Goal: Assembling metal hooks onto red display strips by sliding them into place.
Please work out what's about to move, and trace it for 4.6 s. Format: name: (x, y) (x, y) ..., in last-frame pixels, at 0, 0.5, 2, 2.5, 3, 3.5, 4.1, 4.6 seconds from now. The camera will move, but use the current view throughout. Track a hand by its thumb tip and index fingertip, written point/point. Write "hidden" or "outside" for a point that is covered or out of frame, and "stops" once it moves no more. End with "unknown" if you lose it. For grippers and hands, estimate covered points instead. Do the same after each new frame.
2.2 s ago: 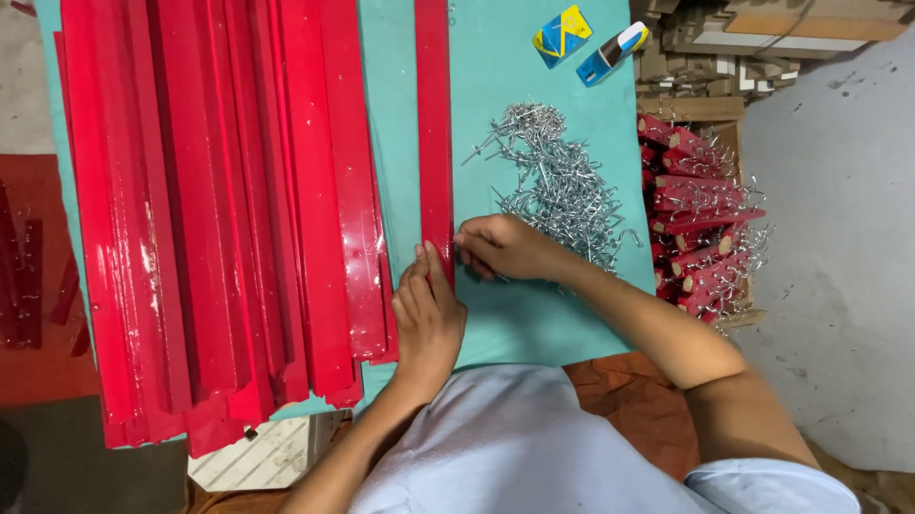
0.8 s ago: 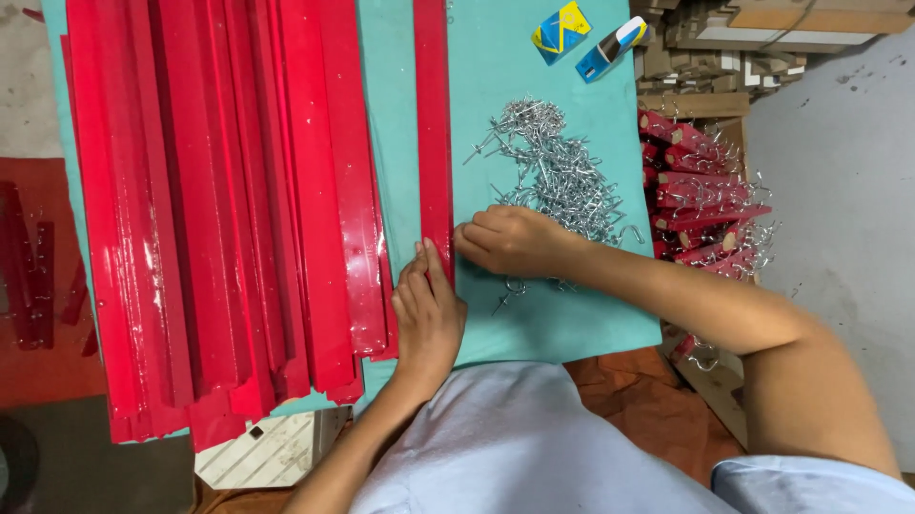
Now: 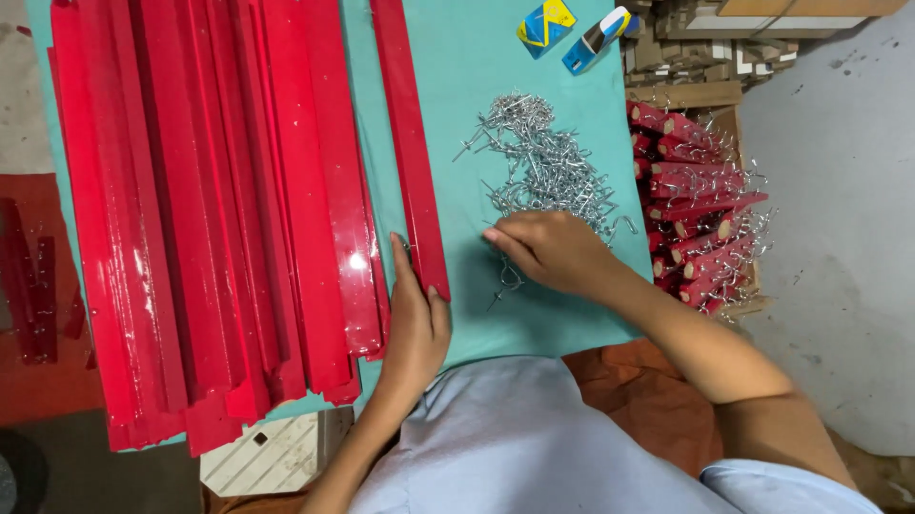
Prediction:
red display strip: (409, 143) (414, 152) (409, 164) (408, 168) (407, 172) (403, 174) (416, 138) (402, 143)
metal hook: (505, 284) (507, 289) (465, 295) (455, 275) (458, 278) (445, 292) (455, 288) hidden
left hand: (433, 296)/(399, 240) (457, 307)/(412, 239) (436, 309)/(451, 307) (407, 302)/(423, 260) (405, 310)/(427, 265) (408, 313)/(430, 267) (446, 318)/(436, 267) (454, 282)/(449, 247)
right hand: (492, 238)/(502, 253) (516, 288)/(519, 279) (471, 302)/(462, 281) (459, 272)/(450, 267) (466, 273)/(457, 272) (455, 284)/(443, 286) (454, 304)/(457, 274) (516, 300)/(515, 289)

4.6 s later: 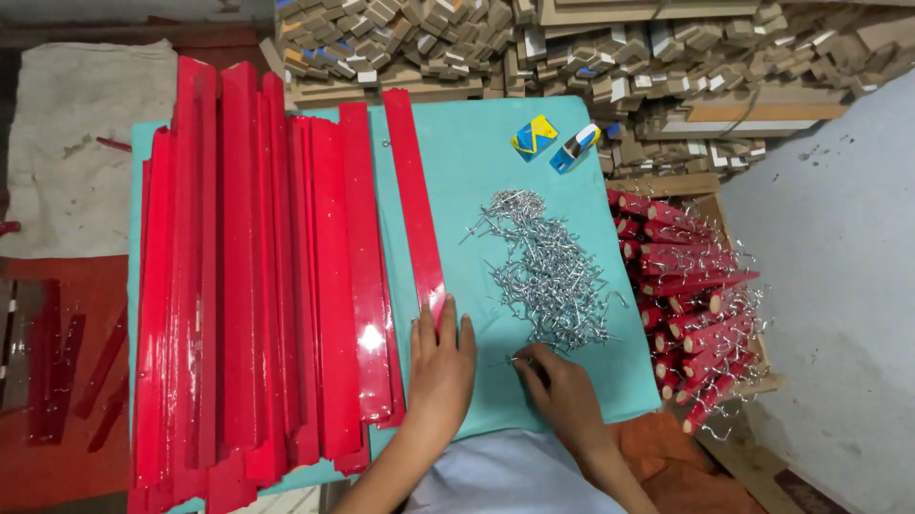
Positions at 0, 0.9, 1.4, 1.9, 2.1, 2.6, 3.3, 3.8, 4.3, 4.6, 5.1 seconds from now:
red display strip: (417, 228) (424, 251) (436, 246) stops
metal hook: (512, 360) (467, 295) (464, 294) (466, 295) (465, 295) (464, 308) (445, 311) stops
left hand: (463, 351)/(458, 319) (473, 373)/(469, 332) (421, 349)/(425, 303) (430, 337)/(446, 285) (431, 335)/(447, 283) (452, 344)/(462, 293) (437, 341)/(453, 293) (428, 331)/(428, 287) (437, 306)/(443, 269) (442, 310)/(449, 274) (443, 303)/(450, 269)
right hand: (521, 369)/(520, 359) (475, 288)/(474, 280) (464, 301)/(467, 278) (468, 301)/(467, 282) (466, 301)/(466, 284) (464, 319)/(455, 304) (493, 261)/(485, 251) (500, 208)/(495, 194) (511, 220)/(515, 195) (516, 241)/(517, 226) (530, 235)/(537, 219)

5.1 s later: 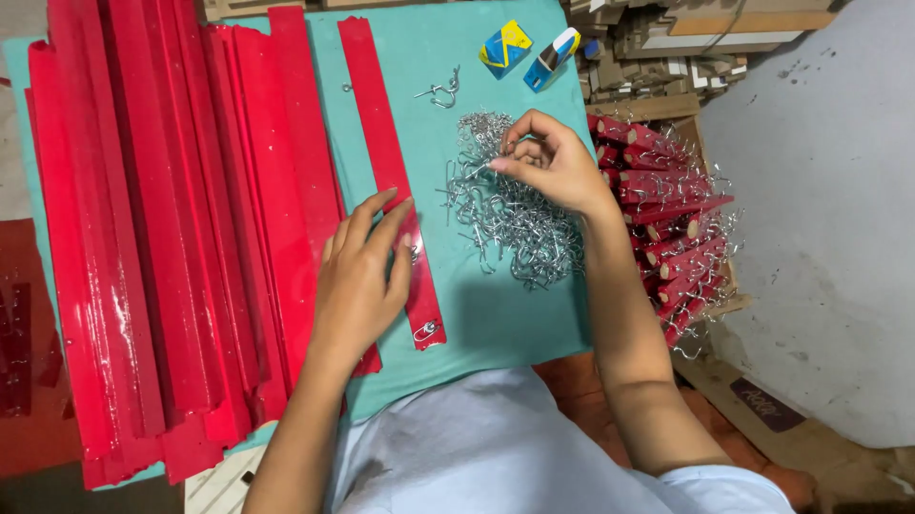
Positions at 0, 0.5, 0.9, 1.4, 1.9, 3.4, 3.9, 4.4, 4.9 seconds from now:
metal hook: (490, 166) (495, 151) (440, 159) (438, 169) (467, 157) (431, 194) (405, 164) (382, 172) (393, 179)
left hand: (407, 243)/(412, 205) (417, 221)/(417, 176) (448, 188)/(424, 147) (447, 179)/(441, 161) (451, 156)/(447, 150) (422, 210)/(429, 196) (359, 210)/(375, 156) (367, 240)/(381, 169) (364, 243)/(383, 173)
right hand: (501, 163)/(509, 145) (507, 138)/(507, 138) (474, 149)/(467, 143) (469, 168)/(458, 160) (491, 148)/(477, 143) (442, 174)/(435, 168) (412, 156)/(406, 160) (392, 174)/(381, 165) (461, 229)/(456, 212)

